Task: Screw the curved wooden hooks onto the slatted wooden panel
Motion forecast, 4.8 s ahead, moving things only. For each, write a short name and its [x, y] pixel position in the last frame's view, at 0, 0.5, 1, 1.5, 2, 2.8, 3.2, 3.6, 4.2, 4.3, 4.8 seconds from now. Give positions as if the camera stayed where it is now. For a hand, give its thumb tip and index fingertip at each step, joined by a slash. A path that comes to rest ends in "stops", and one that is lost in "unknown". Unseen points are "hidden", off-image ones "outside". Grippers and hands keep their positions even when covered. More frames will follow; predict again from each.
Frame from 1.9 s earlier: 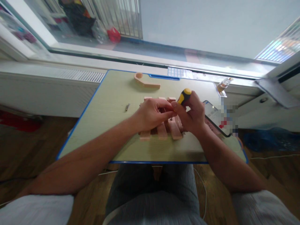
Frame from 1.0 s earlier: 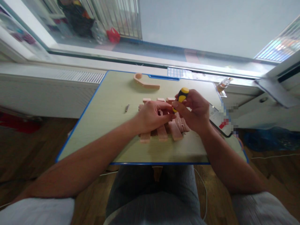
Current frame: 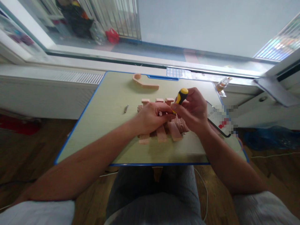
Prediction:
right hand: [171, 106]/[180, 100] [173, 105]/[183, 98] [175, 103]/[176, 95] [172, 105]/[180, 98] [169, 108]/[181, 103] [172, 106]/[181, 94] [176, 103]/[177, 88] [172, 106]/[178, 93] [172, 105]/[179, 95] [172, 105]/[174, 100] [170, 106]/[173, 104]

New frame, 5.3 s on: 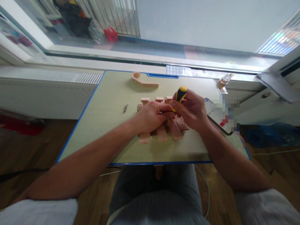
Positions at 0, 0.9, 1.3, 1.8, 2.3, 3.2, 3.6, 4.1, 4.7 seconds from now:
left hand: [174, 115]/[175, 117] [176, 115]/[175, 113] [174, 114]/[176, 116] [174, 114]/[175, 115] [176, 115]/[176, 113] [177, 115]/[177, 113] [175, 113]/[178, 111] [179, 114]/[176, 110] [179, 108]/[179, 108]
right hand: [169, 103]/[173, 103] [166, 103]/[179, 102] [175, 102]/[173, 96] [170, 108]/[175, 95] [169, 107]/[179, 90] [171, 103]/[181, 92] [172, 102]/[177, 90] [172, 100]/[179, 86] [179, 97]/[178, 84]

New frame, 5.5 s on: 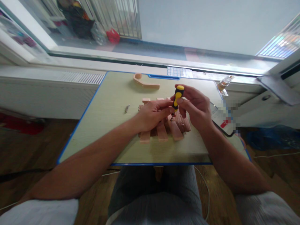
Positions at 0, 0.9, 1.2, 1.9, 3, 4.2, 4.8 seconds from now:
right hand: [177, 101]/[177, 87] [177, 103]/[177, 88] [173, 105]/[179, 93] [176, 102]/[176, 91] [177, 101]/[178, 88] [174, 102]/[178, 89] [175, 102]/[178, 89]

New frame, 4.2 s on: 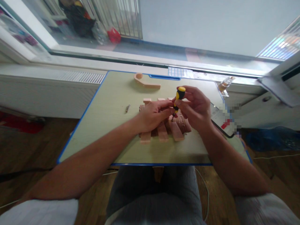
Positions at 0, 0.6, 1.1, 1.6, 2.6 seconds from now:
left hand: [179, 110]/[180, 111] [179, 113]/[180, 111] [181, 116]/[179, 112] stops

